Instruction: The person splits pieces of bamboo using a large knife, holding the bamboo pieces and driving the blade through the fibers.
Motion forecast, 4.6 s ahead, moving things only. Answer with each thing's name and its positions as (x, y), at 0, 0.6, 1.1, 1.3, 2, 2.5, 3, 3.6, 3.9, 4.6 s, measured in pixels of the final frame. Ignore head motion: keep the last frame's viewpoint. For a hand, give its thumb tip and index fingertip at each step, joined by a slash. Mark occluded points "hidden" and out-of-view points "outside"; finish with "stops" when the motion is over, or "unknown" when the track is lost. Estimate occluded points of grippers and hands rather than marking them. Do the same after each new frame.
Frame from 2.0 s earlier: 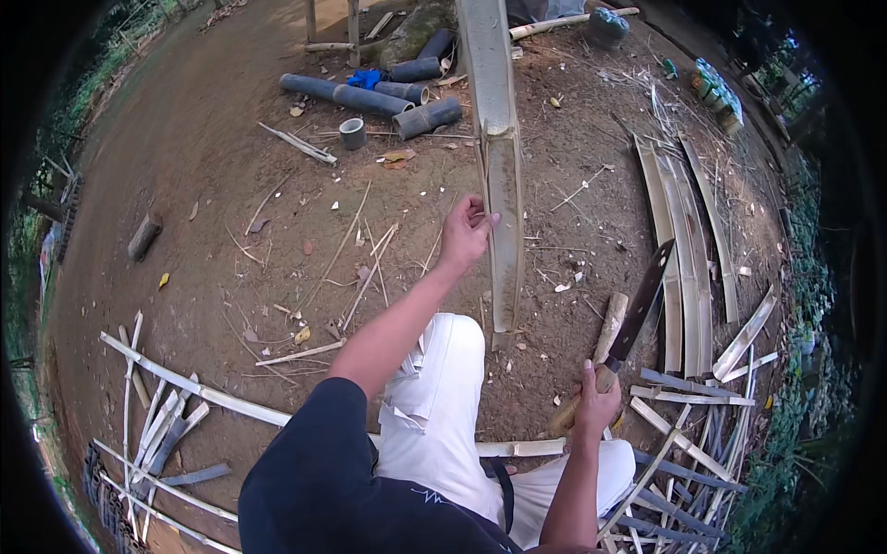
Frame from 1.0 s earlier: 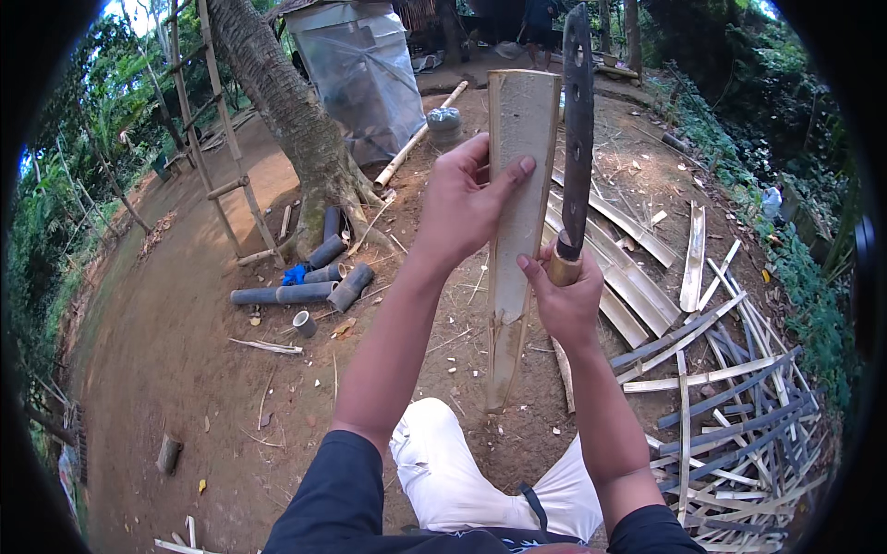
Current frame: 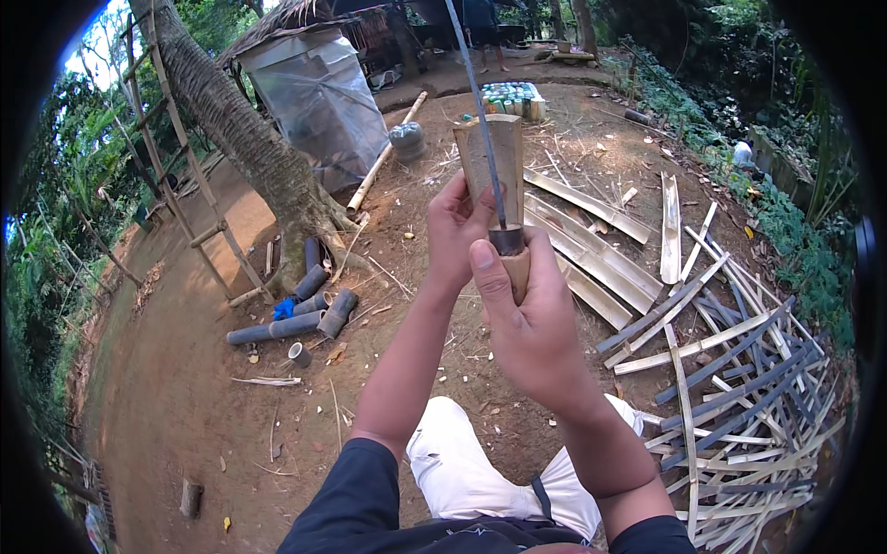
large knife with wooden handle: (499, 194) (480, 192) (480, 194) (477, 193) (477, 190) (474, 186) (447, 173) (388, 183) (366, 171) (419, 135)
long split bamboo slat: (499, 173) (489, 174) (490, 176) (486, 175) (470, 173) (465, 176) (461, 332) (445, 254) (451, 232) (450, 136)
wooden club: (547, 373) (547, 373) (547, 373) (547, 373) (547, 373) (547, 373) (547, 373) (547, 373) (546, 358) (613, 337)
left hand: (500, 188)/(500, 179) (489, 183)/(486, 180) (490, 188)/(487, 177) (484, 187)/(482, 179) (480, 187)/(481, 183) (479, 190)/(480, 183) (428, 289)/(420, 241) (384, 238)/(398, 222) (321, 225)/(364, 230) (419, 202)/(431, 226)
right hand: (476, 253)/(490, 252) (466, 248)/(472, 259) (466, 251)/(473, 261) (464, 254)/(469, 257) (459, 250)/(467, 253) (458, 244)/(464, 254) (436, 201)/(432, 234) (567, 172)/(510, 203) (543, 366)/(565, 361) (613, 393)/(613, 397)

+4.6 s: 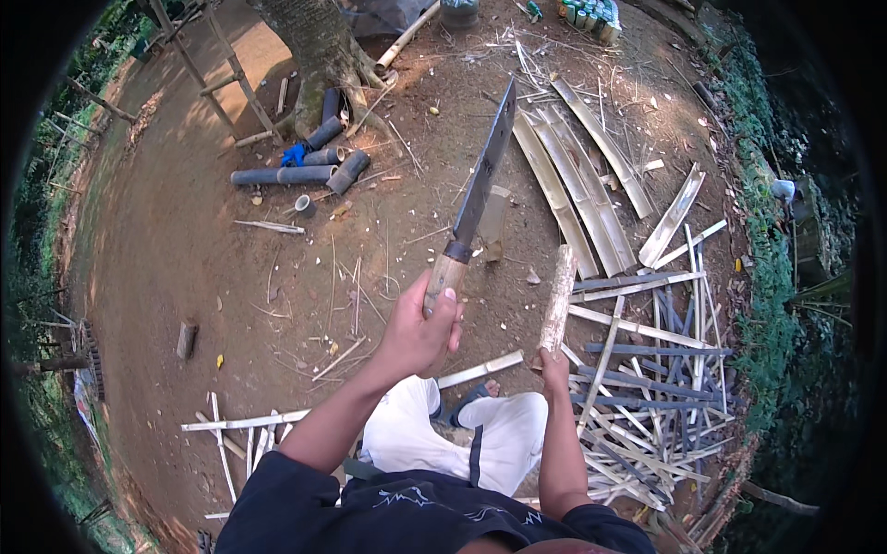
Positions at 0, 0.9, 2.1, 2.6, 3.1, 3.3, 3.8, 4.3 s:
large knife with wooden handle: (471, 208) (479, 221) (495, 205) (493, 196) (494, 193) stops
long split bamboo slat: (493, 222) (497, 222) (507, 209) (507, 207) stops
wooden club: (559, 305) (517, 111) stops
left hand: (458, 290)/(459, 292) (510, 283)/(507, 304) (518, 272)/(503, 286) (517, 262)/(506, 275) (518, 260)/(507, 277) (520, 258)/(503, 269) (523, 259)/(506, 270) (525, 256)/(512, 269)
right hand: (539, 347)/(539, 347) (490, 185)/(522, 186) (495, 186)/(525, 187) (498, 182)/(529, 183) (499, 181)/(536, 184) (500, 181)/(538, 180) stops

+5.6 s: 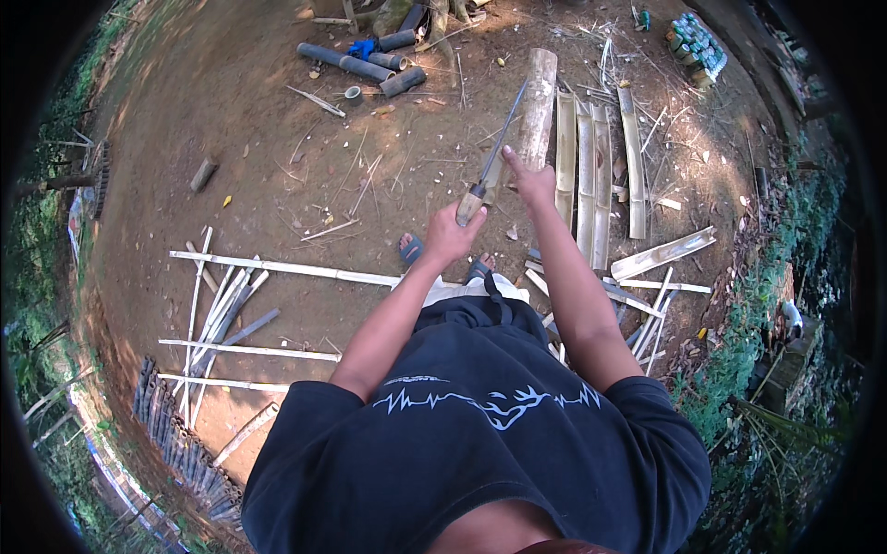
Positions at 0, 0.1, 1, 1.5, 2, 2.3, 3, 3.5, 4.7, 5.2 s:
large knife with wooden handle: (489, 162) (490, 161) (485, 155) (470, 167) (487, 169) (495, 171) (491, 160) (486, 162) (495, 195) (501, 190)
long split bamboo slat: (493, 175) (493, 173) (485, 163) (473, 174) (490, 160) (497, 163) (500, 147) (499, 142) (533, 178) (543, 164)
wooden club: (536, 112) (535, 113) (841, 187) outside (565, 113) (744, 95) (575, 98) (698, 80) (542, 166) (634, 165)
left hand: (483, 211)/(472, 217) (482, 211)/(471, 218) (481, 207)/(472, 211) (465, 224)/(455, 222) (470, 213)/(465, 208) (476, 221)/(473, 210) (470, 201)/(466, 191) (466, 200)/(463, 191) (479, 215)/(482, 212) (481, 208)/(483, 208)

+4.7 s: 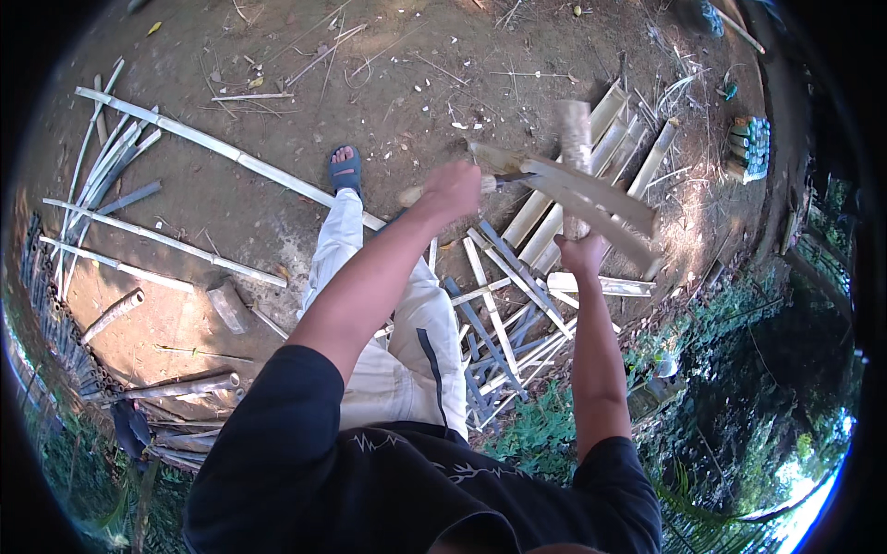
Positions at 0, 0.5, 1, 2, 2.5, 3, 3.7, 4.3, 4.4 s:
large knife with wooden handle: (504, 179) (513, 171) (516, 150) (491, 146) (489, 141) (495, 151) (492, 148) (484, 144) (484, 149)
long split bamboo slat: (568, 191) (590, 182) (619, 162) (621, 165) (616, 150) (610, 177) (616, 172) (617, 165) (613, 175)
wooden club: (575, 169) (689, 274) (711, 275) (699, 246) (617, 164) (560, 189) (602, 220) (613, 227) (598, 254)
left hand: (470, 194)/(473, 188) (473, 182)/(473, 180) (480, 156)/(478, 148) (449, 151)/(448, 145) (447, 145)/(448, 140) (457, 150)/(458, 144) stops
right hand: (562, 235)/(592, 219) (608, 231)/(632, 239) (644, 230)/(659, 240) (659, 232)/(679, 245) (579, 199)/(602, 197) (533, 228)/(558, 225) (561, 235)/(579, 237) (582, 223)/(593, 230) (581, 224)/(594, 236)

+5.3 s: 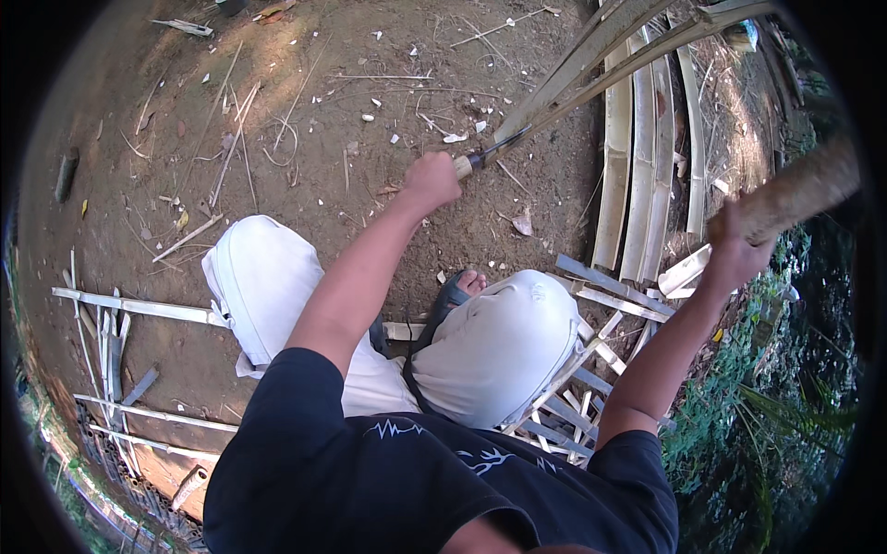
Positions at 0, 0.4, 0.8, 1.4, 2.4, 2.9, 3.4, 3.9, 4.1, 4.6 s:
large knife with wooden handle: (488, 152) (486, 150) (485, 169) (449, 171) (374, 82) (391, 86) (419, 84) (441, 55) (415, 44) (304, 77)
long split bamboo slat: (624, 62) (611, 52) (660, 151) (510, 281) (516, 199) (560, 189) (571, 239) (611, 260) (642, 302) hidden
wooden club: (790, 197) (604, 118) (542, 193) (559, 270) (539, 240) stops
left hand: (448, 186)/(443, 177) (454, 182)/(448, 172) (457, 187)/(453, 178) (429, 217)/(417, 217) (375, 133)/(363, 138) (387, 138)/(376, 144) (411, 136)/(401, 139) (429, 107)/(418, 109) (406, 93)/(394, 98) (328, 120)/(320, 128)
right hand: (735, 197)/(758, 203) (586, 194)/(598, 181) (553, 202)/(567, 202) (514, 319)/(527, 316) (541, 278)/(529, 283) (561, 261)/(540, 269) (555, 293)/(554, 285) (570, 299)/(572, 301) (617, 313)/(617, 314) (548, 162)/(551, 161)

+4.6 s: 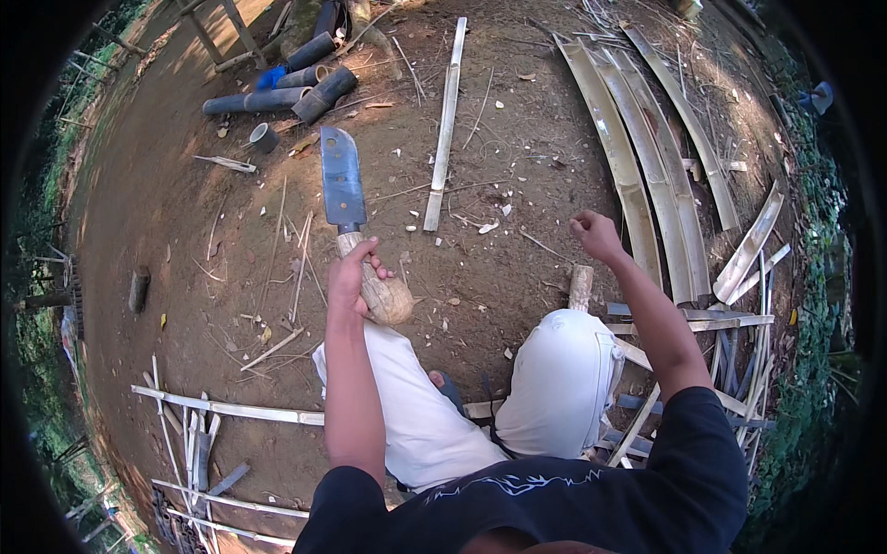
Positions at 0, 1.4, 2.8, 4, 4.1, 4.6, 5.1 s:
large knife with wooden handle: (346, 208) (360, 189) (445, 179) (227, 136) (92, 102) hidden hidden
narrow bamboo strip: (446, 122) (733, 268) (753, 317) hidden hidden hidden hidden
half-round bamboo section: (615, 145) (615, 145) (615, 145) (530, 102) (509, 115) (421, 177) (377, 201)
left hand: (374, 239)/(370, 246) (373, 220)/(370, 226) (444, 232)/(436, 235) (265, 247)/(277, 277) (77, 309)/(110, 354) unknown
right hand: (572, 222)/(575, 220) (646, 384)/(653, 391) (618, 277)/(655, 263) outside outside outside/(239, 0) outside/(182, 55)

